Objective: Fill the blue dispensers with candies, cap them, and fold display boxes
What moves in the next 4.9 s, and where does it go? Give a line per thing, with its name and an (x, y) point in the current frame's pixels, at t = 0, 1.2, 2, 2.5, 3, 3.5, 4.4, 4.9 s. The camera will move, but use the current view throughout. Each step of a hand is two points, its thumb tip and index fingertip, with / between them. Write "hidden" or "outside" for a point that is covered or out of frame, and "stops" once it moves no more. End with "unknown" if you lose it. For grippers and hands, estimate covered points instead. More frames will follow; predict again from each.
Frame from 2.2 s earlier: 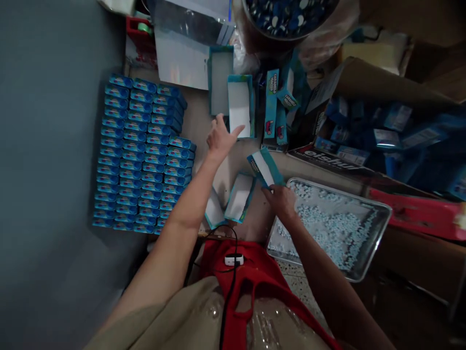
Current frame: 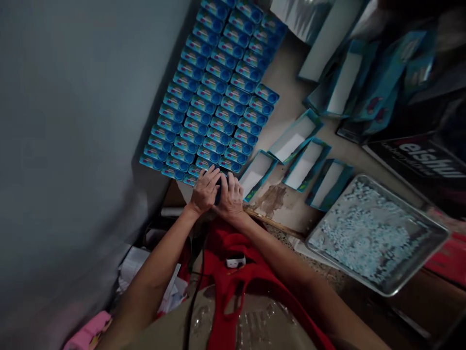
open teal display box: (256, 175) (254, 182) (261, 179) (260, 187) (262, 179) (259, 181) stops
bunch of blue dispensers: (223, 183) (264, 165) (271, 165) stops
bunch of blue dispensers: (237, 156) (237, 156) (234, 156) (257, 197) (256, 193) stops
bunch of blue dispensers: (250, 125) (250, 125) (250, 125) (250, 125) (250, 125) (250, 125) (247, 126) (322, 119)
left hand: (218, 185)/(223, 175) (241, 190)/(242, 179) (237, 194)/(235, 191) (231, 211)/(236, 198) (240, 210)/(246, 188) (229, 191)/(233, 174) (229, 191)/(231, 182) (279, 138)/(281, 129)
right hand: (214, 195)/(221, 174) (259, 179)/(270, 152) (229, 167)/(230, 140) (247, 210)/(248, 195) (248, 202)/(245, 185) (238, 159)/(248, 129) (242, 144)/(243, 111) (314, 127)/(353, 101)

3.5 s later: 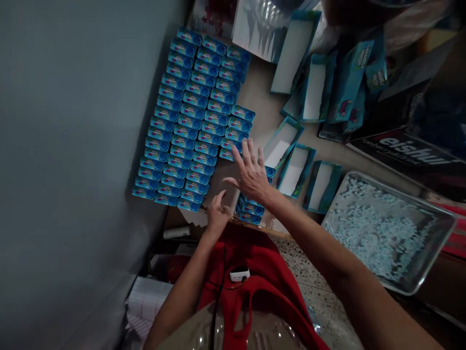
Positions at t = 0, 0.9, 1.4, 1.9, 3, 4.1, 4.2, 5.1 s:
open teal display box: (282, 144) (282, 144) (273, 150) (274, 152) (283, 147) (295, 136) stops
bunch of blue dispensers: (265, 177) (265, 177) (265, 177) (265, 177) (265, 177) (265, 177) (258, 177) (244, 191)
bunch of blue dispensers: (250, 209) (250, 209) (250, 209) (250, 209) (250, 209) (249, 204) (252, 204) (261, 213)
bunch of blue dispensers: (233, 144) (230, 146) (299, 129) (291, 129) (290, 125) (303, 122) stops
left hand: (225, 208)/(226, 191) (225, 209)/(226, 199) (263, 152)/(264, 143) (269, 144)/(270, 128) (274, 149)/(277, 139) (254, 211)/(239, 206) (253, 206)/(249, 206) (251, 188)/(237, 172)
right hand: (227, 179)/(231, 150) (230, 162)/(225, 133) (293, 138)/(324, 110) (293, 143)/(303, 110) (283, 141)/(284, 111) (281, 163)/(273, 162) (263, 158)/(257, 159) (301, 195)/(297, 196)

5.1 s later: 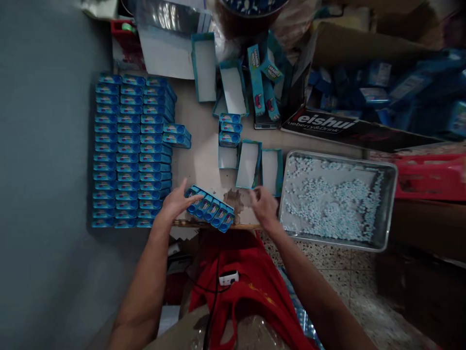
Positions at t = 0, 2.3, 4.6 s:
open teal display box: (210, 208) (258, 164) (258, 164)
bunch of blue dispensers: (199, 200) (264, 150) (264, 150)
bunch of blue dispensers: (221, 217) (254, 179) (254, 179)
left hand: (203, 197)/(191, 185) (295, 123)/(292, 118) (347, 167)/(338, 169)
right hand: (248, 191)/(250, 191) (306, 176)/(309, 169) (349, 183)/(336, 178)

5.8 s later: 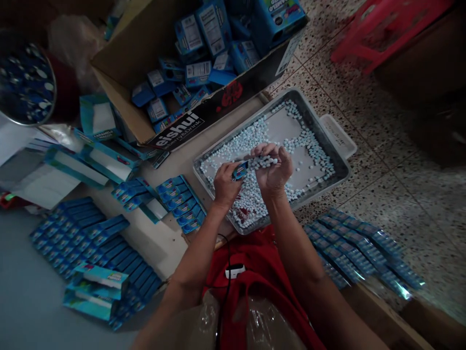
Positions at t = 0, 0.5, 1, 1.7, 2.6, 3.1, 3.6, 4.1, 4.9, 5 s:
blue candy dispenser: (240, 171) (236, 167) (226, 175) (235, 176) (228, 180) (226, 181) (232, 178) (219, 178) (222, 185) (223, 185)
left hand: (238, 175)/(242, 164) (238, 171)/(237, 161) (230, 179)/(225, 170) (231, 180)/(236, 172) (231, 184)/(225, 176) (226, 188)/(223, 178) (233, 182)/(231, 174) (222, 183)/(216, 174) (223, 192)/(219, 183) (224, 191)/(220, 182)
right hand: (283, 146)/(268, 159) (264, 169)/(258, 158) (245, 185)/(244, 181) (269, 154)/(263, 171) (236, 150)/(244, 136) (250, 156)/(246, 167) (254, 158)/(245, 171) (241, 196)/(243, 178) (240, 165)/(241, 176) (237, 169)/(238, 179)

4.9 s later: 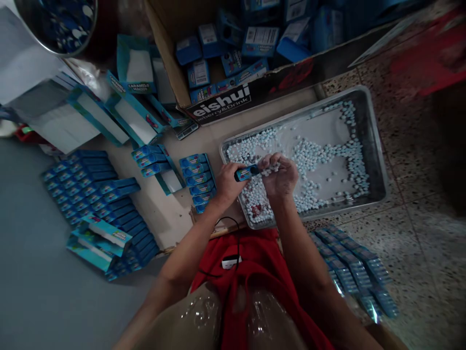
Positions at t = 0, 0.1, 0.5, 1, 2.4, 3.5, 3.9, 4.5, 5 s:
blue candy dispenser: (247, 172) (248, 172) (252, 175) (172, 193) (129, 205) (140, 198) (139, 196) (139, 191) (133, 174)
small digital scale: (186, 129) (186, 129) (186, 129) (186, 129) (187, 145) stops
left hand: (245, 179)/(245, 169) (247, 178)/(247, 169) (246, 179)/(253, 172) (181, 197)/(172, 187) (138, 207)/(133, 200) (149, 200)/(144, 194) (148, 197)/(143, 193) (151, 193)/(141, 187) (148, 174)/(133, 171)
right hand: (282, 155)/(277, 167) (280, 159)/(275, 170) (288, 162)/(287, 167) (202, 156)/(198, 156) (159, 144)/(165, 145) (194, 156)/(189, 161) (187, 165)/(187, 164) (203, 154)/(206, 145) (219, 158)/(219, 144)

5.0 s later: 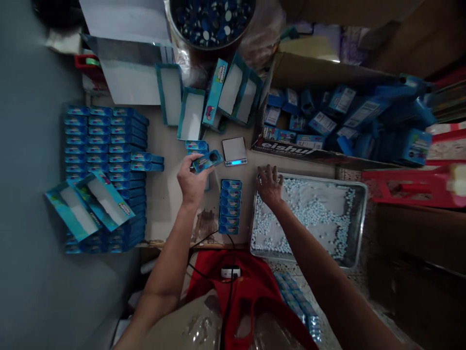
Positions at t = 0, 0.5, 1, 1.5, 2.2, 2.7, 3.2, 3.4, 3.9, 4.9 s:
blue candy dispenser: (207, 161) (221, 144) (220, 143) (225, 143) (233, 144) stops
left hand: (213, 166)/(203, 158) (225, 152)/(220, 142) (223, 152)/(218, 142) (226, 150)/(223, 141) (235, 149)/(233, 140) (236, 152)/(233, 140) (211, 163)/(206, 151) (215, 162)/(211, 152) (218, 159)/(217, 149) (197, 166)/(197, 157)
right hand: (256, 180)/(259, 168) (255, 179)/(259, 167) (255, 179)/(259, 168) (255, 179)/(260, 168) (255, 179)/(259, 167) (255, 179)/(259, 167) (269, 199)/(274, 188) (265, 196)/(267, 185) (271, 202)/(271, 200) (243, 143)/(240, 144)

